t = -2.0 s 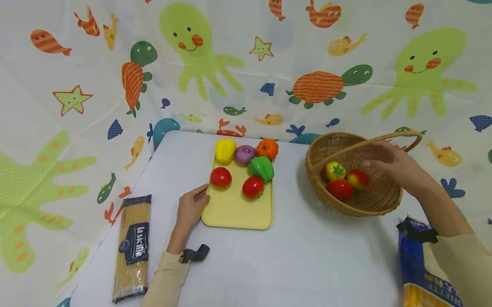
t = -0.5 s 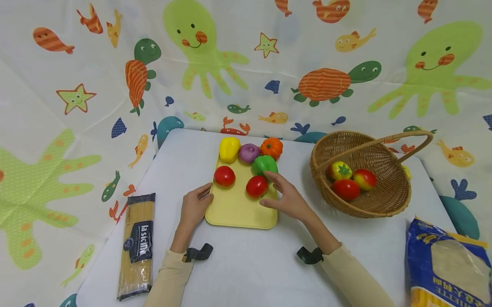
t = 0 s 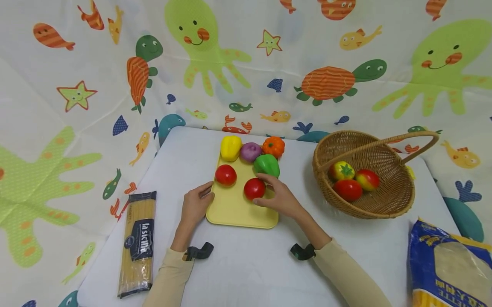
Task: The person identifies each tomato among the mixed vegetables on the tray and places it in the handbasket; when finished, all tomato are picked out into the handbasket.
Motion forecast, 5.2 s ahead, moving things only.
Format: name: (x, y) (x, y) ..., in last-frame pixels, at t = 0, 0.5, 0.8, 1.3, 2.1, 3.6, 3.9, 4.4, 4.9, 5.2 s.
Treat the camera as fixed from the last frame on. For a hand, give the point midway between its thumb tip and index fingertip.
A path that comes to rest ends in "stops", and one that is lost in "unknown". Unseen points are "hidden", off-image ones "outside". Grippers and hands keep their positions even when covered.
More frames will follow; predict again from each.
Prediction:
red tomato: (254, 189) (249, 195) (250, 194) (264, 191) (337, 191) (371, 150) (363, 147) (357, 151) (358, 154) (358, 155)
right hand: (250, 188) (241, 195) (241, 195) (256, 191) (331, 191) (365, 149) (357, 145) (352, 149) (350, 153) (350, 153)

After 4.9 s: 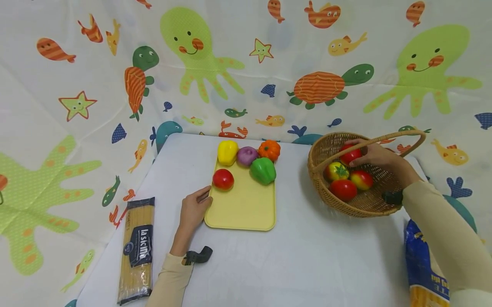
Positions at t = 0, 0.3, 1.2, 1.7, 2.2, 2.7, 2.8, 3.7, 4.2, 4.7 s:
right hand: (343, 154) (343, 154) (349, 151) (352, 155) (356, 177) (325, 200) (315, 202) (232, 181) (220, 174) (218, 176)

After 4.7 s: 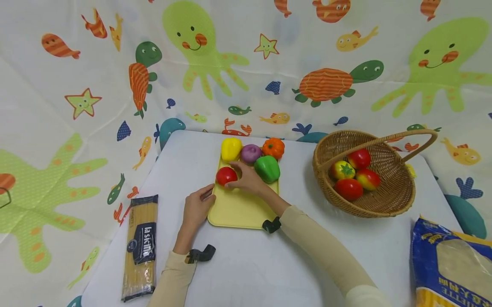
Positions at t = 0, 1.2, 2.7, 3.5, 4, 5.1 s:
red tomato: (226, 177) (237, 173) (315, 180) (377, 166) (379, 152) hidden
right hand: (222, 174) (230, 172) (312, 179) (376, 163) (374, 150) unknown

